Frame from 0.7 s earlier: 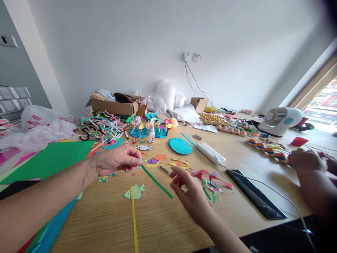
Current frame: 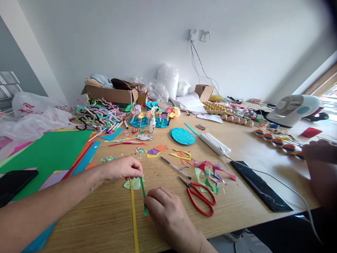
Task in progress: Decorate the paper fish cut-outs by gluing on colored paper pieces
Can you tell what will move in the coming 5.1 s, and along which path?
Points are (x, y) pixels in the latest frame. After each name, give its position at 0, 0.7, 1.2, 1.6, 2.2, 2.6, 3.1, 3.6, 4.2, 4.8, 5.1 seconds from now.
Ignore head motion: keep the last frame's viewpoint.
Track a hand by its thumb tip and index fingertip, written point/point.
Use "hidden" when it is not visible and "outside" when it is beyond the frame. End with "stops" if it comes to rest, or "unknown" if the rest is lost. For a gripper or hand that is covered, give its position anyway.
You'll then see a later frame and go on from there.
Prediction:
green paper strip: (144, 195) (136, 194) (135, 195) (135, 195) (136, 195) (136, 195) (136, 196) (136, 195) (136, 197) (136, 202) (137, 201)
left hand: (145, 175)/(139, 180) (134, 174)/(132, 177) (133, 173)/(131, 177) (133, 173)/(131, 177) (133, 173)/(131, 177) (133, 173)/(131, 177) (133, 173)/(131, 177) (132, 173)/(131, 177) (131, 174)/(133, 176) (130, 174)/(132, 177) (133, 170)/(134, 173)
right hand: (148, 202)/(146, 209) (138, 205)/(139, 209) (138, 204)/(137, 208) (138, 204)/(137, 208) (138, 204)/(137, 208) (138, 206)/(137, 208) (138, 206)/(138, 207) (138, 206)/(137, 208) (139, 209)/(137, 211) outside/(137, 232) (140, 238)/(140, 237)

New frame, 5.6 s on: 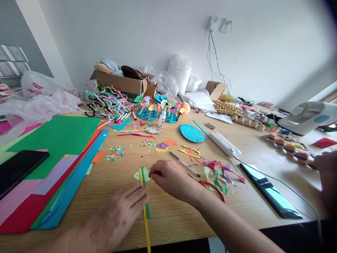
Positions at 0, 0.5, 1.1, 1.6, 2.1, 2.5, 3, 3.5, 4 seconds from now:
left hand: (135, 202)/(149, 199) (140, 214)/(151, 204) (143, 218)/(151, 204) (140, 216)/(150, 204) (142, 219)/(150, 206) (140, 219)/(149, 207) (121, 174)/(142, 173) (134, 189)/(143, 195) (121, 183)/(141, 184)
right hand: (155, 174)/(149, 179) (148, 175)/(144, 181) (146, 168)/(143, 172) (146, 166)/(143, 170) (146, 169)/(142, 173) (150, 158)/(144, 161) (167, 191)/(163, 196) unknown

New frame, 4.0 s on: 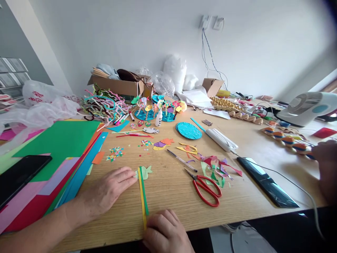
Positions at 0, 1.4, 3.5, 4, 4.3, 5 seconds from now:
yellow paper strip: (144, 209) (152, 193) (156, 193) (150, 183) (148, 179) (146, 182)
left hand: (119, 181)/(139, 181) (127, 182)/(142, 182) (157, 172)/(152, 178) (151, 164)/(143, 166) (149, 159)/(142, 164) (141, 161)/(140, 164)
right hand: (148, 226)/(147, 237) (168, 209)/(165, 212) (171, 220)/(163, 217) (160, 200)/(154, 204) (155, 194)/(151, 202) (152, 197)/(151, 204)

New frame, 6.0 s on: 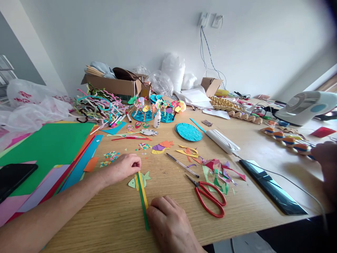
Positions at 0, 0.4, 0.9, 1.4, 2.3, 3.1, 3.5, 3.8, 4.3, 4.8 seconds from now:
right hand: (150, 211)/(149, 220) (149, 211)/(150, 220) (149, 211)/(149, 220) (150, 211)/(149, 223) (148, 222)/(146, 224) (149, 182)/(143, 188) (144, 174)/(141, 178) (143, 175)/(140, 179) (147, 182)/(143, 190) (149, 196)/(143, 198)

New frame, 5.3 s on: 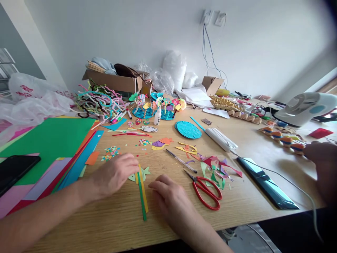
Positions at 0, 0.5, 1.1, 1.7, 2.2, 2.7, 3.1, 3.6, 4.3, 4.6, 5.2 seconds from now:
left hand: (133, 170)/(141, 175) (137, 212)/(148, 196) (140, 220)/(146, 201) (141, 222)/(146, 200) (139, 216)/(146, 199) (144, 218)/(145, 199) (141, 220)/(146, 200) (139, 215)/(146, 200) (120, 227)/(141, 214) (119, 234)/(141, 227) (125, 238)/(149, 217)
right hand: (154, 190)/(146, 192) (146, 172)/(143, 177) (144, 178)/(140, 183) (144, 168)/(139, 172) (144, 170)/(140, 174) (143, 167)/(139, 171) (141, 167)/(137, 170) (143, 158)/(139, 161) (152, 226)/(146, 228) (156, 222)/(154, 230) (153, 219)/(146, 217)

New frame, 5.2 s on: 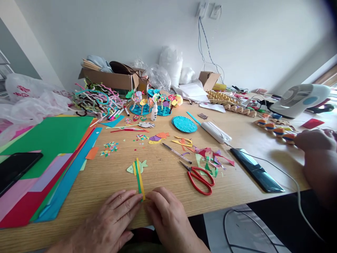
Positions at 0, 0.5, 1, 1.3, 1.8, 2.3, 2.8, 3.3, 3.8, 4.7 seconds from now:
green paper strip: (138, 184) (142, 178) (143, 180) (143, 180) (145, 181) (149, 178) (154, 175) (149, 181) (147, 178) (143, 168)
yellow paper strip: (141, 179) (142, 174) stops
left hand: (126, 220)/(146, 201) (130, 205)/(148, 188) (120, 179)/(139, 176) (129, 176)/(141, 174) (132, 179)/(142, 176) (131, 178)/(142, 176) (131, 180)/(140, 177) (139, 174)/(140, 182) (149, 169)/(140, 177) (141, 157)/(139, 160)
right hand: (150, 204)/(144, 202) (151, 192)/(142, 185) (148, 186)/(143, 187) (149, 185)/(145, 186) (150, 185)/(148, 186) (152, 182)/(149, 185) (161, 176)/(158, 180) (158, 183)/(152, 186) (157, 183)/(148, 184) (147, 178)/(149, 181)

